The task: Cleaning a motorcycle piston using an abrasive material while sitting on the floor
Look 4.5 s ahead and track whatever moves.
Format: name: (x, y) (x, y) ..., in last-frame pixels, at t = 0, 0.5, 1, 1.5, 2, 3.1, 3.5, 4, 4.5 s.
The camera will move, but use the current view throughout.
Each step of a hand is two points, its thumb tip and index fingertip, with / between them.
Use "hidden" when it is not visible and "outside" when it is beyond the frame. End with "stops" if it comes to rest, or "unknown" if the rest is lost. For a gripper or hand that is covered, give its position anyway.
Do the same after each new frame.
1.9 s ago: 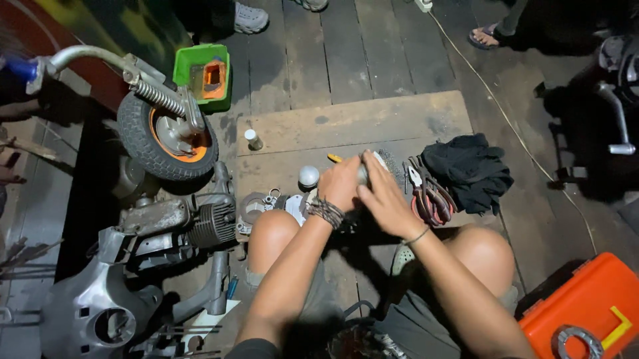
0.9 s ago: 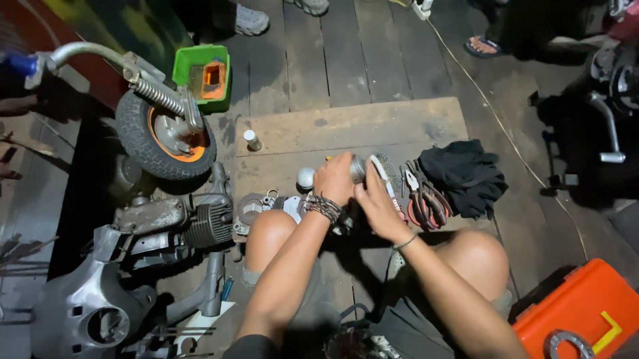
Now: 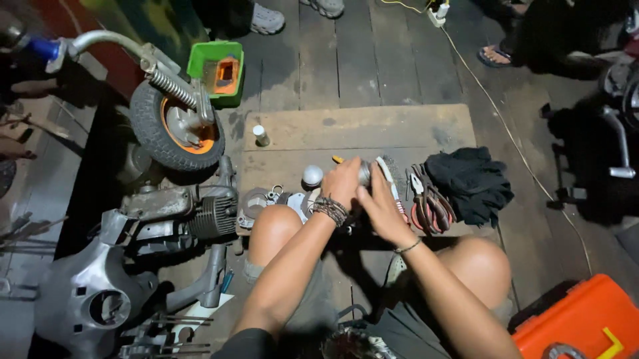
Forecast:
left hand: (359, 180)/(358, 169) (365, 184)/(365, 178) (361, 185)/(358, 174) (363, 186)/(362, 173) (373, 185)/(370, 183) (356, 178)/(354, 174) (370, 188)/(366, 179) (365, 183)/(354, 165) (367, 187)/(366, 170)
right hand: (357, 187)/(371, 164) (361, 180)/(375, 161) (358, 184)/(371, 161) (362, 189)/(375, 166) (369, 178)/(375, 162) (352, 192)/(367, 164) (365, 182)/(374, 161) (356, 192)/(369, 164) (364, 181)/(375, 158)

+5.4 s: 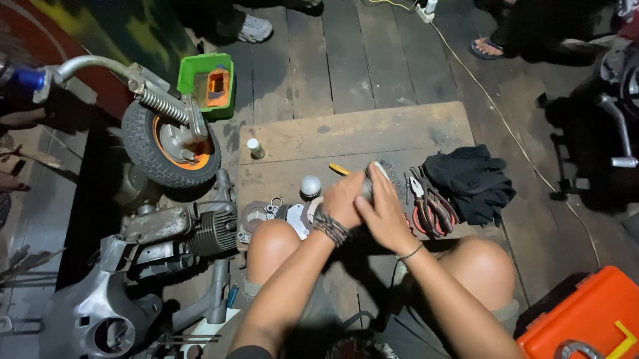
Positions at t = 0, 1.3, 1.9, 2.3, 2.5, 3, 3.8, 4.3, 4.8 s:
left hand: (370, 198)/(363, 187) (369, 204)/(365, 190) (370, 196)/(362, 187) (368, 203)/(363, 190) (360, 193)/(354, 179) (364, 198)/(357, 188) (353, 190)/(351, 182) (358, 193)/(359, 180) (366, 199)/(362, 187)
right hand: (357, 200)/(369, 167) (366, 190)/(370, 166) (366, 191)/(371, 168) (370, 186)/(372, 167) (361, 196)/(368, 172) (361, 194)/(369, 170) (352, 206)/(365, 175) (354, 202)/(364, 169) (357, 195)/(364, 166)

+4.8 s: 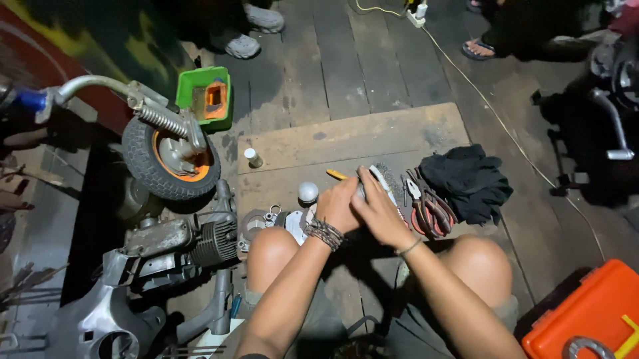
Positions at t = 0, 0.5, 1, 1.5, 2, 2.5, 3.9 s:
silver metal piston: (359, 189) (351, 185) (361, 183) (360, 182) (357, 178) (359, 176) (355, 192)
dark gray sandpaper piece: hidden hidden (369, 167) (390, 170) (392, 170) (395, 168) hidden
left hand: (362, 203)/(358, 191) (358, 199)/(346, 181) (369, 197)/(359, 169) (376, 192)/(359, 162) (378, 188)/(354, 157) (380, 187)/(357, 155) (344, 190)/(345, 174)
right hand: (352, 199)/(358, 171) (354, 208)/(361, 179) (371, 179)/(370, 161) (402, 168)/(399, 158) (406, 170)/(402, 158) (409, 170)/(405, 157) (350, 205)/(359, 175)

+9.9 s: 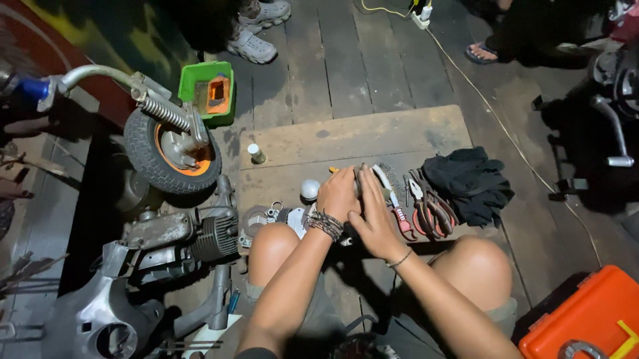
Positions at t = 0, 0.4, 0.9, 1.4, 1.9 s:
left hand: (354, 191)/(355, 176) (356, 193)/(357, 176) (362, 193)/(353, 173) (360, 189)/(356, 176) (366, 202)/(358, 182)
right hand: (348, 211)/(360, 173) (358, 194)/(369, 164) (351, 206)/(366, 173) (352, 200)/(370, 166) (351, 199)/(368, 165)

